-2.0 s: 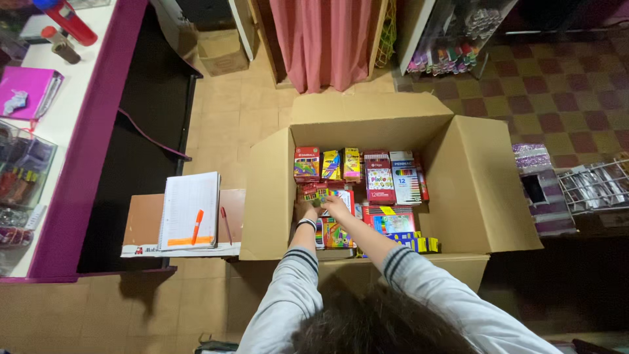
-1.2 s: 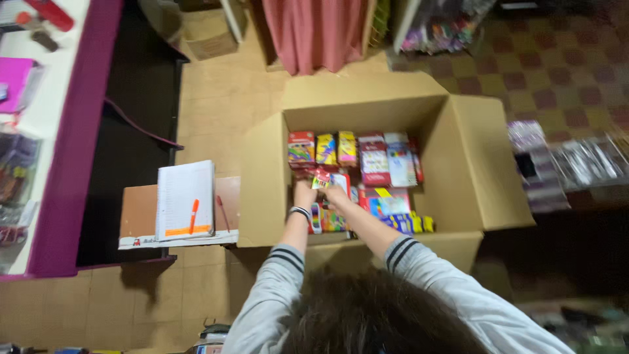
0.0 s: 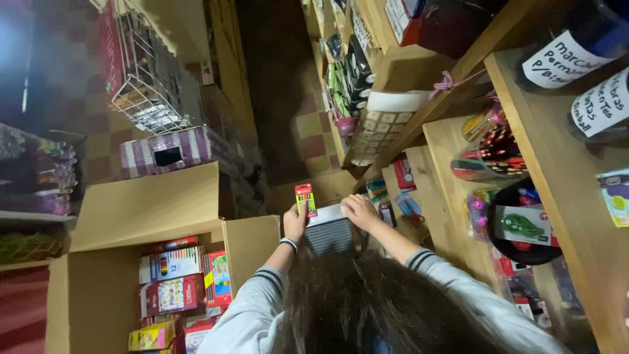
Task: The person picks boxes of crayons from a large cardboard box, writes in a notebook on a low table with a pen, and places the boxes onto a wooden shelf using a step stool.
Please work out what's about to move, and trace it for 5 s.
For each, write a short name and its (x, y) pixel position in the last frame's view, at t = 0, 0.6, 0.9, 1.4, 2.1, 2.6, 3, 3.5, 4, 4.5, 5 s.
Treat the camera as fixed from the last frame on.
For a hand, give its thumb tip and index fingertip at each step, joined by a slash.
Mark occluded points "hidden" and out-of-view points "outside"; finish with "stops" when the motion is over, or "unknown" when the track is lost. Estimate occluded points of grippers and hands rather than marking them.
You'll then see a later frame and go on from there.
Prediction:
red and yellow-green crayon box: (305, 200) (303, 199) (307, 200) (306, 203) (292, 209) (292, 212) (304, 271) outside outside outside outside
left hand: (305, 201)/(306, 214) (304, 199)/(305, 211) (307, 201)/(308, 213) (304, 205)/(306, 216) (298, 217)/(297, 215) (297, 223)/(296, 217) (310, 278)/(303, 268) outside outside outside outside
right hand: (343, 207)/(340, 203) (343, 204)/(346, 204) (343, 201)/(347, 203) (366, 205)/(357, 199) (361, 211)/(364, 209) (361, 220)/(362, 217) (361, 250)/(373, 238) outside outside outside outside

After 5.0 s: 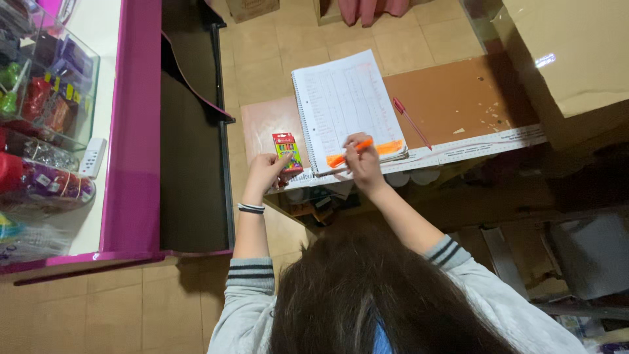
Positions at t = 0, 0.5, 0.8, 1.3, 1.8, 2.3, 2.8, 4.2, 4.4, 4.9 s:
red and yellow-green crayon box: (287, 152) (288, 150) (286, 150) (282, 150) (405, 147) (610, 251) outside (564, 238) (524, 239) (463, 246)
orange highlighter pen: (352, 152) (343, 153) (406, 144) (358, 142) (376, 119) stops
gray metal step stool: (593, 254) (593, 254) (593, 254) (593, 254) (593, 254) (593, 254) (593, 254) (489, 264) (465, 266) (431, 271)
left hand: (292, 156)/(282, 173) (293, 152)/(283, 170) (285, 150)/(281, 167) (283, 158)/(279, 172) (389, 158)/(389, 157) (600, 255)/(614, 249) outside (556, 241)/(571, 235) (518, 244)/(527, 238) (457, 251)/(464, 243)
right hand: (350, 144)/(351, 146) (328, 158)/(330, 155) (386, 144)/(389, 142) (374, 137)/(369, 130) (416, 162)/(422, 158) outside/(625, 276) outside (591, 328)/(625, 353) (552, 330)/outside (497, 339)/outside

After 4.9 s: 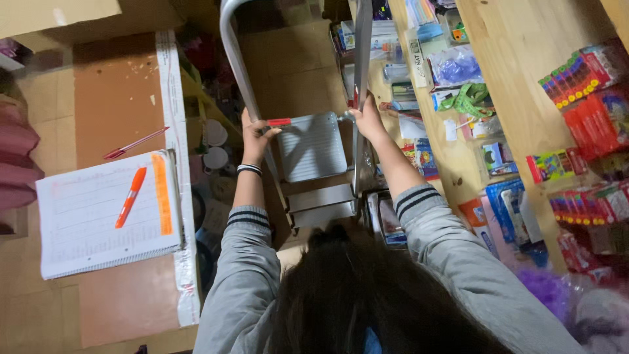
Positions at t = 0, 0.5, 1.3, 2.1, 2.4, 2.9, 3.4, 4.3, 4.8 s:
red and yellow-green crayon box: (277, 124) (287, 126) (287, 120) (295, 110) (313, 101) (405, 78) (527, 148) (565, 166) (561, 167)
gray metal step stool: (312, 148) (316, 146) (315, 150) (314, 149) (330, 152) stops
left hand: (281, 129)/(274, 123) (286, 130)/(281, 121) (280, 119)/(281, 116) (288, 115)/(261, 87) (303, 76)/(282, 64) (404, 72)/(406, 67) (490, 152)/(526, 133) (547, 173)/(558, 160) (496, 129)/(518, 108)
right hand: (348, 109)/(365, 89) (356, 106)/(367, 99) (357, 84)/(362, 90) (368, 42)/(370, 48) (365, 72)/(367, 70) (394, 104)/(416, 91) (514, 136)/(543, 152) (568, 168)/(586, 174) (504, 163)/(496, 173)

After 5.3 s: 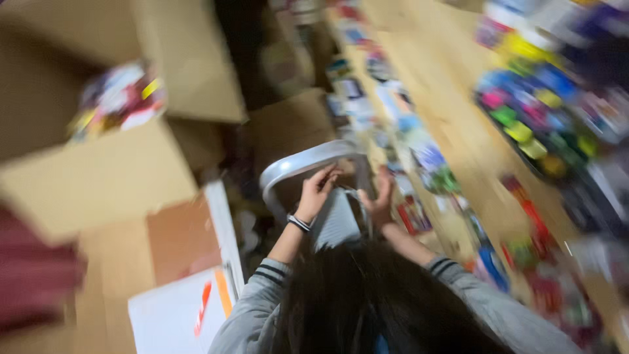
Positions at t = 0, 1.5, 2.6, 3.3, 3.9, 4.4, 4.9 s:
gray metal step stool: (334, 221) (325, 215) (298, 135) (288, 106) (278, 90) stops
left hand: (336, 178)/(338, 163) (276, 192)/(275, 194) (239, 79)/(238, 84) (230, 47)/(222, 53) outside outside outside
right hand: (359, 190)/(383, 170) (351, 169)/(351, 168) (310, 59)/(310, 59) (294, 32)/(296, 35) (249, 3)/outside outside outside

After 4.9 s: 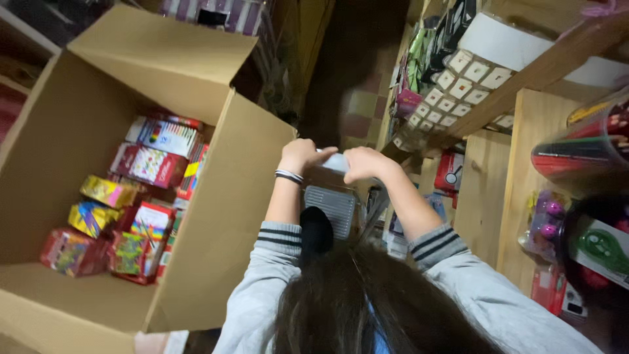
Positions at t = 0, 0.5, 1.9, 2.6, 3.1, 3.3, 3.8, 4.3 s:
red and yellow-green crayon box: (128, 253) (128, 253) (128, 253) (119, 264) (122, 262) (126, 260) (113, 266) (178, 166)
left hand: (336, 150)/(313, 158) (330, 161)/(316, 162) (109, 270)/(117, 272) (127, 279)/(103, 282) (134, 266)/(115, 278) (132, 257)/(124, 268) (88, 261)/(96, 268) (177, 163)/(176, 159)
right hand: (345, 186)/(346, 168) (342, 178)/(342, 160) (137, 240)/(140, 235) (133, 264)/(138, 251) (130, 266)/(131, 252) (129, 262)/(133, 251) (134, 257)/(133, 262) (177, 192)/(188, 190)

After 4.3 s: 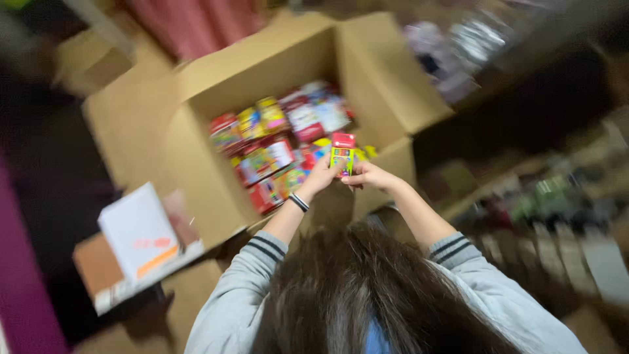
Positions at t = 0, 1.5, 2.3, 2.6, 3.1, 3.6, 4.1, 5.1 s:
red and yellow-green crayon box: (342, 155) (438, 202) (435, 211) (439, 211) (371, 262) (226, 266) (120, 271) (130, 264)
orange highlighter pen: (152, 243) (152, 243) (152, 243) (152, 243) (152, 243) (152, 243) (152, 245) (164, 256)
left hand: (349, 160)/(347, 154) (448, 216)/(439, 210) (442, 224)/(430, 221) (443, 227)/(430, 223) (365, 284)/(359, 280) (216, 277)/(220, 279) (111, 283)/(115, 287) (116, 281)/(115, 287)
right hand: (340, 181)/(346, 184) (457, 261)/(452, 262) (460, 268)/(453, 265) (460, 271)/(454, 267) (457, 275)/(462, 273) (285, 271)/(288, 265) (147, 263)/(143, 258) (137, 280)/(144, 276)

